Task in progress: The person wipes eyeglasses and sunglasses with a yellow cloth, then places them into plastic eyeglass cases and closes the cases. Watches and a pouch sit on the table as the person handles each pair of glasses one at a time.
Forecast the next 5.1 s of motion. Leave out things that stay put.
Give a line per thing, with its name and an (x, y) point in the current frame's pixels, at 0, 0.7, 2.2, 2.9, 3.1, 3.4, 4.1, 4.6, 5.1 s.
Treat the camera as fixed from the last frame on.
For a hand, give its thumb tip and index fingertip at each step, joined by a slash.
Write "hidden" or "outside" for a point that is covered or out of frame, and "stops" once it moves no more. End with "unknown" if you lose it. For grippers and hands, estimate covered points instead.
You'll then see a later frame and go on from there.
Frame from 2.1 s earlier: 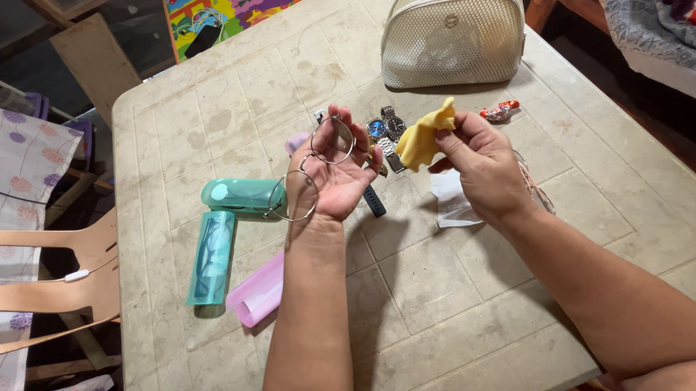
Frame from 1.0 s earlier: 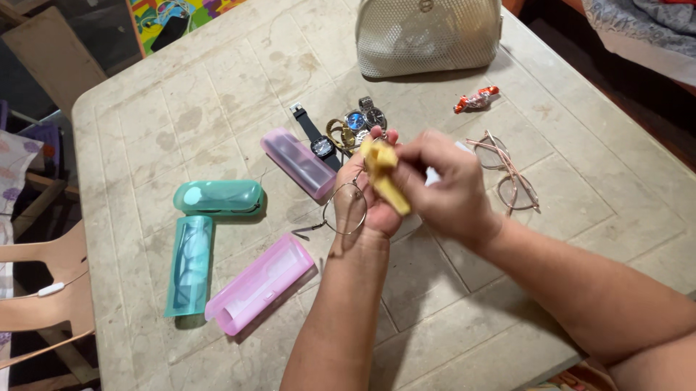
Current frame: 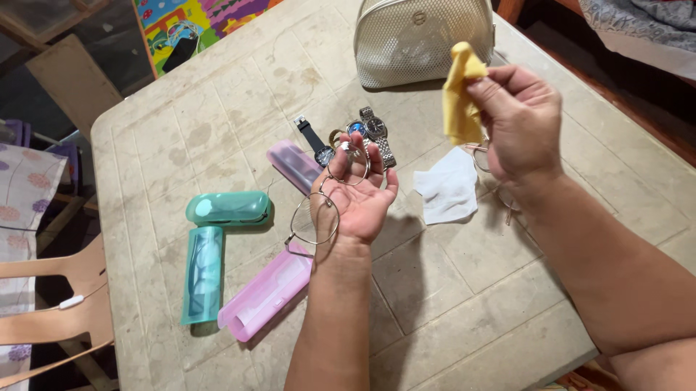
round silver wire-frame eyeglasses: (329, 190) (351, 190) (400, 159) (407, 154) (407, 158) (406, 159) (391, 145) (382, 136) (388, 140)
yellow cleaning cloth: (462, 96) (387, 171) (413, 139) (423, 131) (427, 134) (425, 136) (417, 123) (395, 154) (412, 134)
left hand: (341, 148)/(342, 137) (351, 147)/(360, 139) (387, 191)/(377, 180) (399, 190)/(382, 170) (400, 194)/(383, 166) (399, 193)/(387, 169) (364, 189)/(353, 167) (360, 185)/(349, 165) (376, 186)/(363, 168)
right hand: (477, 78)/(475, 73) (395, 167)/(388, 160) (431, 126)/(418, 122) (434, 120)/(419, 110) (431, 112)/(417, 110) (428, 116)/(413, 110) (443, 112)/(418, 103) (420, 140)/(397, 142) (437, 120)/(413, 124)

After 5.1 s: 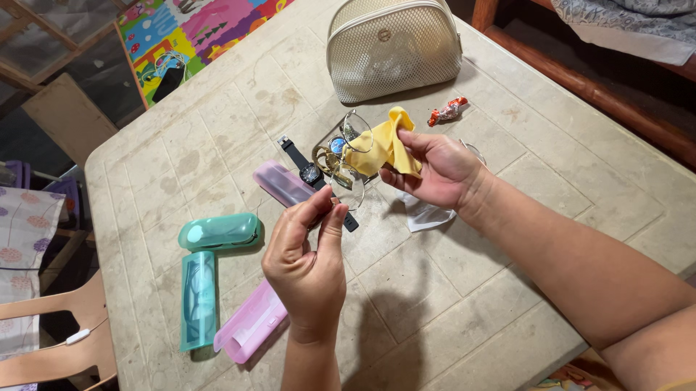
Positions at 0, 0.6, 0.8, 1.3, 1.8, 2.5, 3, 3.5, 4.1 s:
round silver wire-frame eyeglasses: (349, 161) (378, 171) (386, 171) (375, 169) (373, 168) (391, 173) (342, 158) (355, 166) (339, 167)
yellow cleaning cloth: (384, 147) (391, 156) (398, 152) (400, 145) (385, 150) (404, 138) (376, 189) (375, 183) (360, 175)
left hand: (343, 207)/(328, 191) (376, 214)/(366, 197) (383, 217)/(372, 198) (372, 212)/(360, 194) (369, 213)/(358, 194) (389, 219)/(378, 199) (339, 208)/(329, 194) (363, 209)/(355, 197) (349, 205)/(341, 199)
right hand: (406, 131)/(384, 136) (395, 140)/(383, 142) (405, 117)/(394, 134) (436, 104)/(384, 115) (404, 134)/(381, 132) (403, 117)/(389, 118) (378, 168)/(351, 162) (367, 171)/(360, 167) (378, 161)/(369, 171)

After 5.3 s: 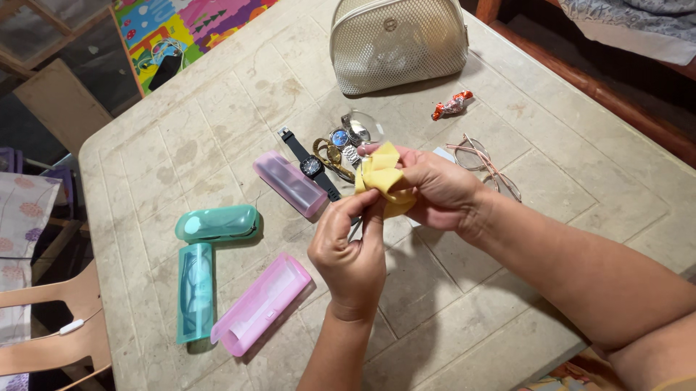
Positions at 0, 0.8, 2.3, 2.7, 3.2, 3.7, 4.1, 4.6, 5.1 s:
round silver wire-frame eyeglasses: (362, 154) (358, 147) (400, 169) (378, 150) (368, 155) (375, 166) (392, 171) stops
yellow cleaning cloth: (384, 179) (379, 177) (413, 145) (383, 159) (383, 171) (391, 194) stops
left hand: (380, 202)/(372, 193) (374, 200)/(366, 193) (402, 211)/(397, 202) (382, 199)/(373, 193) (350, 200)/(346, 194) (343, 225)/(336, 216) (364, 229)/(356, 220) (366, 218)/(356, 204) (360, 214)/(354, 200)
right hand: (384, 178)/(365, 150) (387, 171)/(366, 145) (420, 117)/(404, 116) (401, 145)/(378, 136) (390, 143)/(378, 140) (390, 151)/(374, 128) (402, 127)/(387, 131) (395, 134)/(387, 139) (398, 129)/(389, 133)

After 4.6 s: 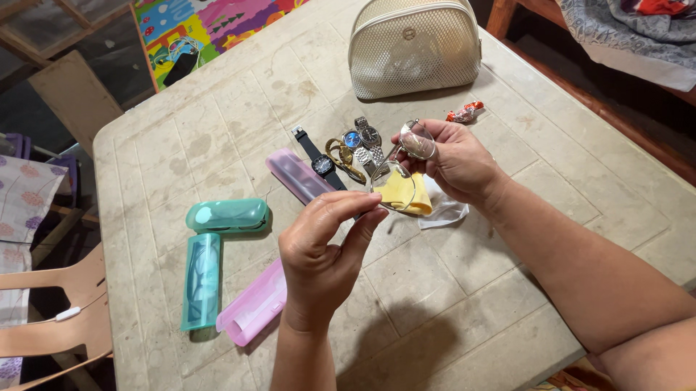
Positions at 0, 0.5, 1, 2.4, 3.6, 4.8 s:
round silver wire-frame eyeglasses: (403, 167) (404, 165) (392, 161) (386, 164) (363, 178) (379, 160)
pink plastic eyeglass case: (253, 304) (253, 304) (253, 304) (253, 304) (253, 304) (274, 283)
left hand: (383, 211)/(375, 197) (377, 208)/(374, 193) (327, 186)/(318, 172) (346, 190)/(323, 162) (330, 193)/(319, 163) (283, 288)/(261, 264)
right hand: (409, 136)/(401, 141) (413, 132)/(403, 136) (434, 127)/(430, 116) (438, 127)/(404, 117) (409, 166)/(383, 164) (400, 154)/(380, 154)

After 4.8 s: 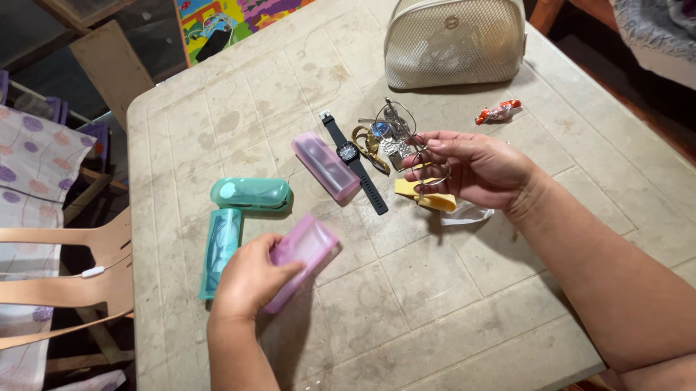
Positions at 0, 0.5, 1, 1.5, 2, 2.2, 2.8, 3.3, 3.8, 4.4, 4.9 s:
round silver wire-frame eyeglasses: (412, 147) (405, 154) (398, 154) (395, 154) (370, 170) (372, 170) (381, 174) (416, 201) (355, 181) (366, 175) (377, 177)
pink plastic eyeglass case: (298, 258) (373, 184) (382, 181) (371, 175) (363, 174) (365, 173) (378, 172) (411, 199) (351, 180) (363, 177) (374, 177)
left hand: (304, 265)/(284, 240) (382, 181)/(364, 178) (387, 203)/(379, 172) (382, 192)/(377, 172) (390, 198)/(377, 183) (396, 204)/(380, 181) (397, 201)/(389, 180) (368, 194)/(406, 178) (344, 175)/(357, 160) (374, 182)/(382, 162) (388, 191)/(385, 162)
right hand: (434, 141)/(413, 140) (426, 151)/(403, 144) (420, 150)/(402, 145) (414, 159)/(400, 140) (398, 194)/(384, 167) (399, 204)/(385, 164) (395, 191)/(391, 159) (430, 144)/(418, 134) (405, 177)/(402, 165) (391, 192)/(389, 178) (397, 194)/(397, 188)

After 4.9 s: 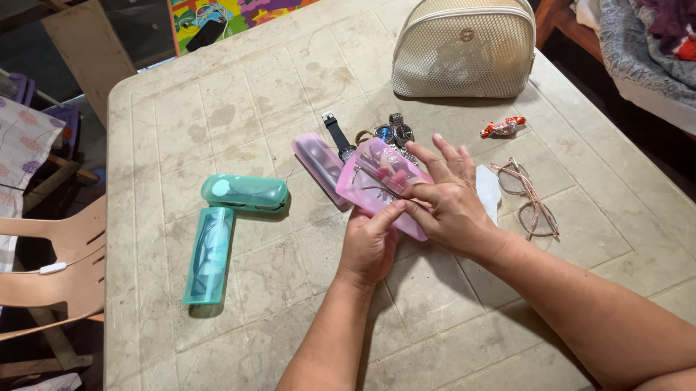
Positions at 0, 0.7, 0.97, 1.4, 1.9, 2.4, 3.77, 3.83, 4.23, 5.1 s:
round silver wire-frame eyeglasses: (385, 187) hidden hidden hidden hidden (312, 169) stops
pink plastic eyeglass case: (385, 188) (359, 195) (357, 195) (321, 191) (302, 177) (313, 171) stops
rounded teal eyeglass case: (245, 192) (245, 192) (245, 192) (245, 192) (245, 192) (245, 192) (395, 218) (394, 220) (379, 221) (381, 248)
black thin-frame eyeglasses: hidden hidden hidden hidden hidden hidden (408, 209) (411, 210) (395, 206) (411, 242)
pale purple eyeglass case: (319, 165) (319, 165) (319, 165) (319, 165) (319, 165) (361, 156) (343, 151) stops
left hand: (396, 202)/(392, 172) (328, 188)/(361, 170) (363, 186)/(373, 176) (331, 182)/(324, 168) (300, 172)/(277, 163) (298, 171)/(284, 152) (390, 224)/(391, 215) (381, 225)/(391, 218) (378, 239)/(366, 211) (387, 252)/(385, 232)
right hand: (404, 206)/(404, 200) (388, 234)/(378, 196) (392, 230)/(377, 197) (395, 220)/(395, 186) (416, 193)/(413, 183) (421, 186)/(420, 177) (419, 202)/(414, 176) (420, 199)/(418, 177) (409, 230)/(416, 225) (441, 232)/(434, 242)

